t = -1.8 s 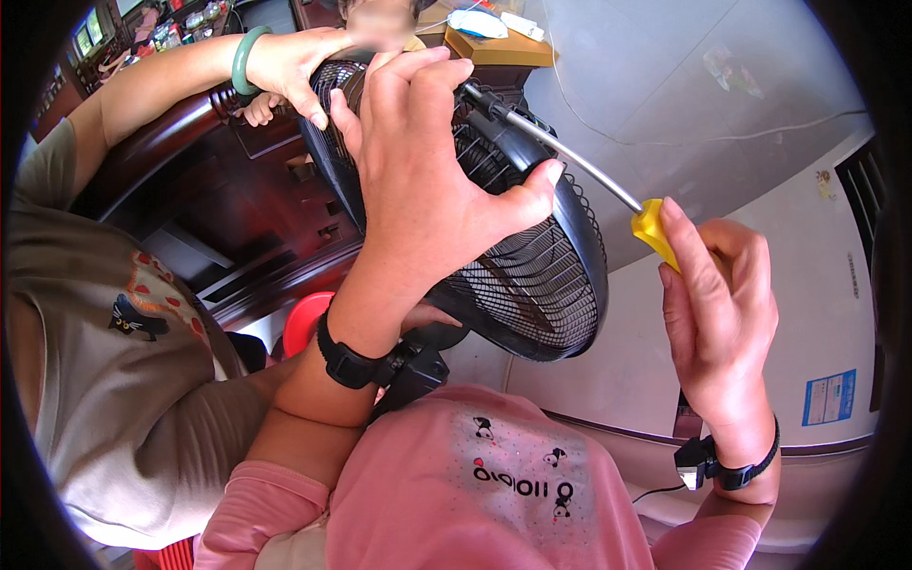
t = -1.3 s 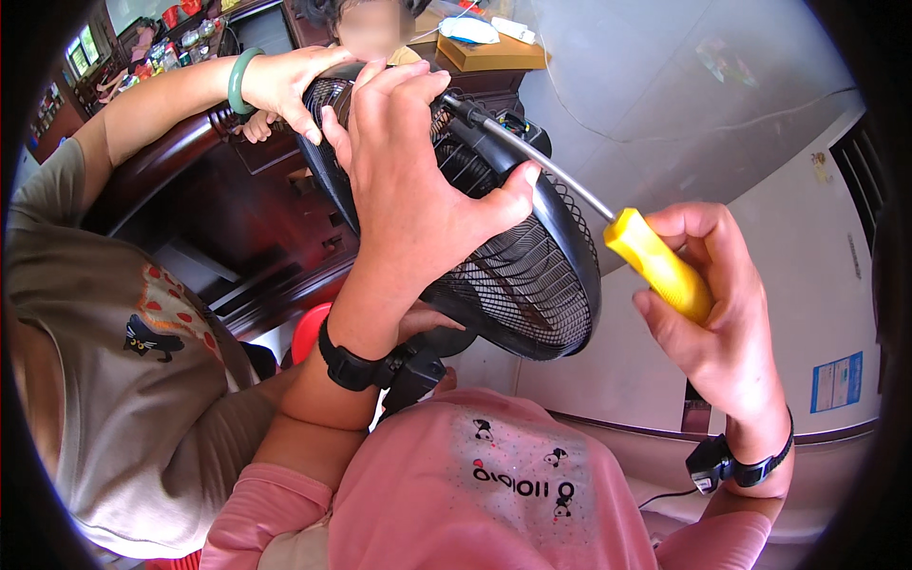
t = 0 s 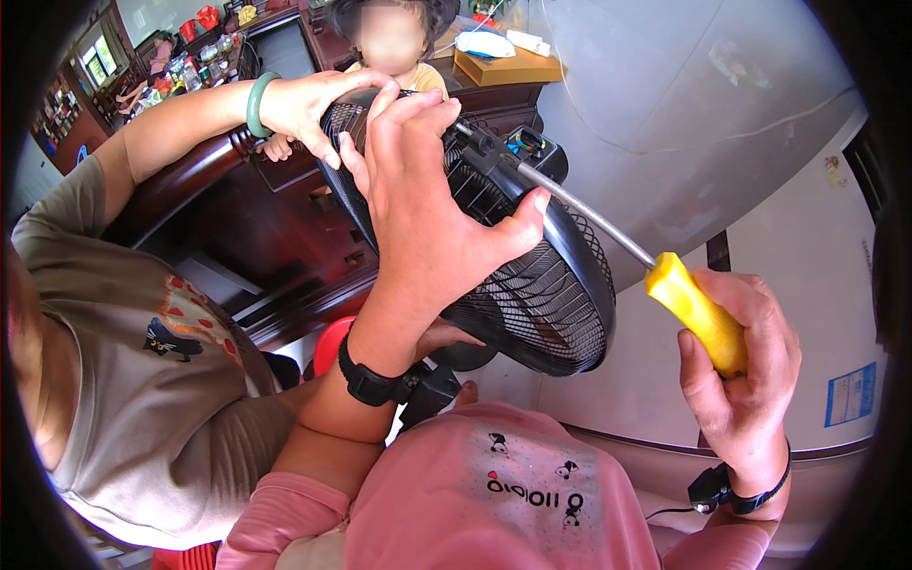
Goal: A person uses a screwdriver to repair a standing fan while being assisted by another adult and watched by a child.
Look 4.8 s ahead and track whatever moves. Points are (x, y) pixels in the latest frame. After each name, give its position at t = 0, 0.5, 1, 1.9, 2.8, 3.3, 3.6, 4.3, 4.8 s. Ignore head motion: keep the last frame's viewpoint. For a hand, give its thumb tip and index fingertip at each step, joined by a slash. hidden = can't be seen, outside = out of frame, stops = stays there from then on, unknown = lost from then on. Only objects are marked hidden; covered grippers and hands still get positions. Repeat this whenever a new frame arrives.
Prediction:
yellow-handled screwdriver: (661, 272) (635, 260) (625, 262) (649, 233) (653, 242) (649, 247) (646, 255) (642, 255) (634, 248)
black fan with wire grille: (473, 237) (496, 245) (484, 242) (469, 236) (469, 236) (467, 235) (475, 235) (467, 230) (469, 229)
left hand: (526, 194)/(454, 103) (515, 195)/(452, 99) (513, 197)/(448, 103) (528, 191)/(459, 104) (537, 194)/(462, 100) (531, 189)/(466, 96) (545, 197)/(475, 104) (539, 196)/(467, 102) (534, 198)/(465, 101)
right hand: (685, 330)/(704, 280) (669, 317)/(680, 265) (665, 308)/(662, 277) (687, 289)/(676, 235) (683, 301)/(688, 244) (676, 294)/(681, 251) (670, 333)/(681, 250) (674, 312)/(665, 279) (677, 278)/(654, 248)

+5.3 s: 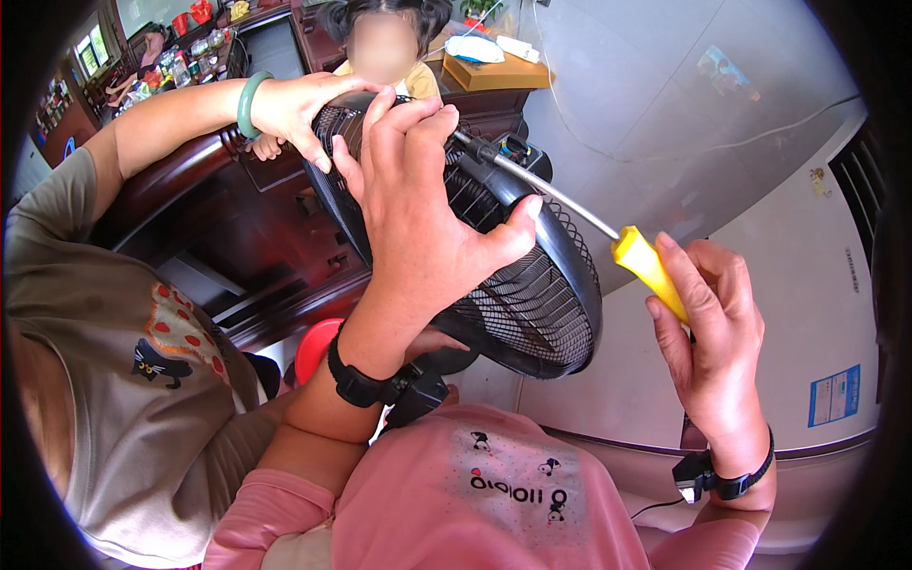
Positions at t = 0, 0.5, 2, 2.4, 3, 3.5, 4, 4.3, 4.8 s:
yellow-handled screwdriver: (626, 244) (625, 257) (673, 283) (655, 288) (668, 299) (668, 301) (655, 295) (644, 297) (638, 296)
left hand: (520, 204)/(455, 112) (520, 201)/(444, 111) (538, 221)/(465, 141) (554, 234)/(473, 142) (537, 224)/(474, 130) (573, 238)/(483, 130) (552, 208)/(484, 122) (544, 201)/(491, 128) (530, 195)/(482, 131)
right hand: (658, 305)/(667, 245) (661, 298)/(665, 273) (641, 351)/(667, 286) (594, 321)/(642, 289) (599, 325)/(651, 296) (599, 327)/(651, 299) (591, 322)/(632, 291) (585, 314)/(625, 287) (578, 312)/(617, 286)

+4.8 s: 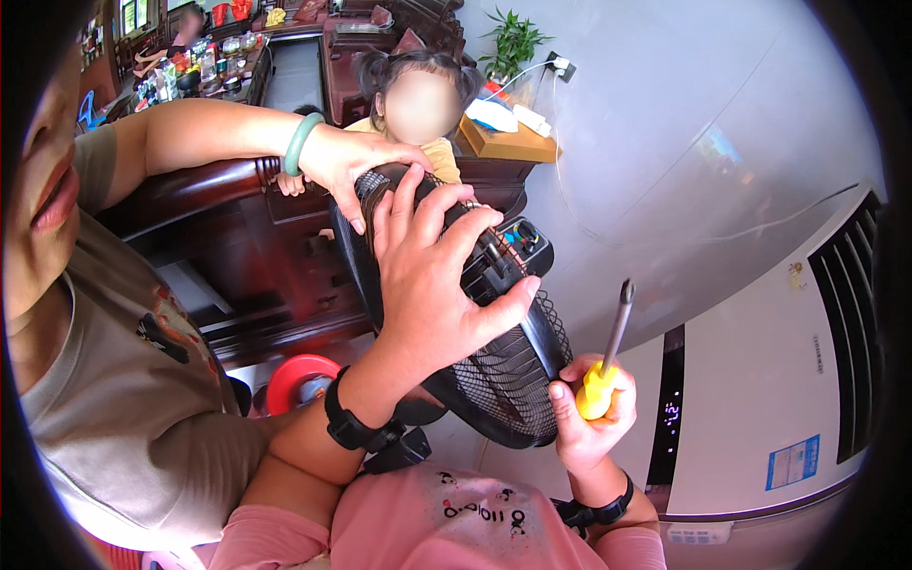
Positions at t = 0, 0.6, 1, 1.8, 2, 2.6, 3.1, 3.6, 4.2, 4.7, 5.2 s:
yellow-handled screwdriver: (603, 375) (582, 357) (599, 320) (570, 283) (577, 326) (577, 265) (634, 235) (607, 249) (580, 298) (561, 319) (560, 326)
black fan with wire grille: (455, 308) (463, 314) (472, 315) (463, 291) (460, 271) (456, 248) (468, 235) (469, 254) (459, 289) (441, 302) (435, 308)
left hand: (523, 283)/(493, 223) (507, 271)/(479, 213) (503, 269)/(486, 210) (471, 246)/(430, 195) (468, 231)/(428, 179) (487, 215)/(428, 149) (479, 193)/(428, 130) (458, 200)/(421, 139) (456, 236)/(424, 176) (451, 260)/(412, 192) (452, 273)/(411, 202)
right hand: (549, 384)/(585, 365) (536, 377)/(570, 356) (565, 372)/(593, 323) (526, 331)/(555, 285) (517, 350)/(547, 308) (514, 294)/(545, 263) (638, 278)/(652, 230) (636, 290)/(646, 248) (613, 343)/(622, 304) (593, 366)/(597, 324) (602, 361)/(584, 350)

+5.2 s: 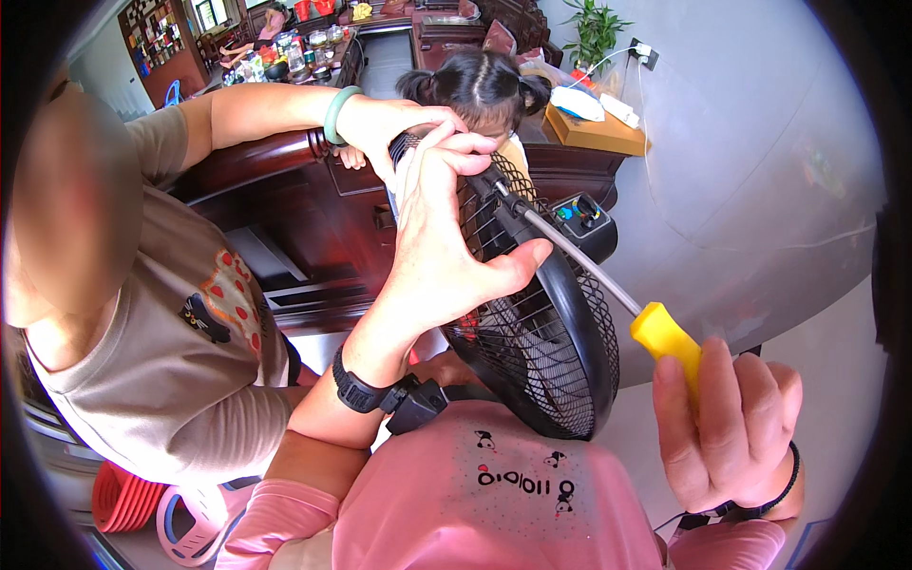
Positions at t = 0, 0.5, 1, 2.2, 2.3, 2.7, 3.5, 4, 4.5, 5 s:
yellow-handled screwdriver: (648, 322) (643, 319) (633, 314) (631, 347) (630, 361) (624, 347) (617, 365) (574, 343) (560, 348) (577, 357)
black fan with wire grille: (503, 289) (496, 289) (486, 292) (494, 285) (496, 286) (483, 281) (490, 316) (450, 287) (435, 289) (439, 296)
left hand: (528, 252)/(481, 162) (528, 251)/(485, 168) (533, 258)/(481, 173) (526, 276)/(487, 185) (533, 278)/(490, 190) (531, 272)/(481, 184) (535, 296)/(491, 221) (503, 264)/(459, 193) (490, 268)/(447, 195) (502, 274)/(455, 198)
right hand: (691, 374)/(676, 355) (668, 358)/(672, 329) (651, 364)/(657, 329) (643, 399)/(650, 361) (652, 402)/(658, 370) (637, 400)/(651, 374) (621, 426)/(642, 386) (586, 407)/(593, 367) (555, 436)/(585, 364) (598, 406)/(586, 378)

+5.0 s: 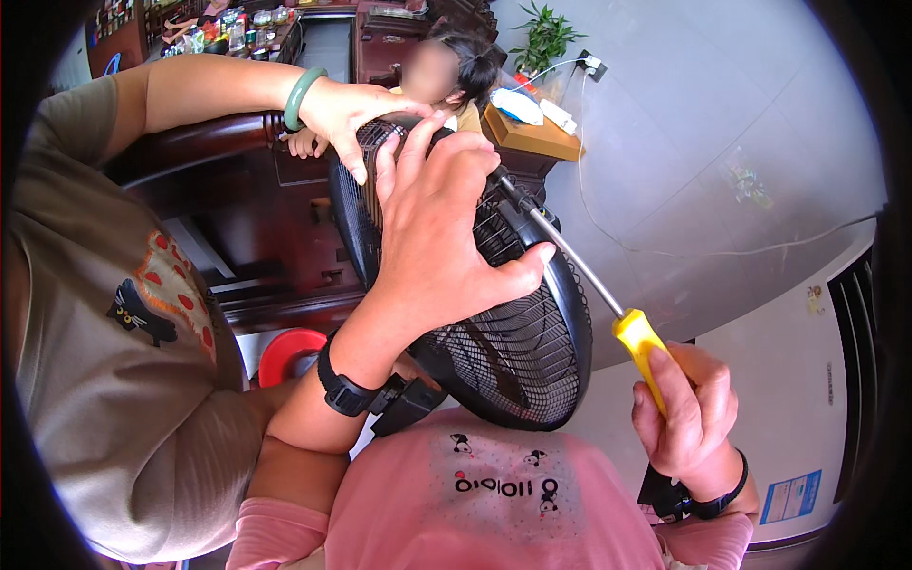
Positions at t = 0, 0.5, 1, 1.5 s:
yellow-handled screwdriver: (628, 325) (640, 310) (655, 304) (643, 310)
black fan with wire grille: (462, 276) (474, 278) (481, 277) (478, 285)
left hand: (530, 250)/(493, 162) (536, 250)/(506, 159) (541, 258)/(512, 172) (541, 258)/(512, 170)
right hand: (645, 371)/(656, 338) (684, 384)/(675, 322) (672, 354)/(691, 310) (697, 323)/(661, 314)

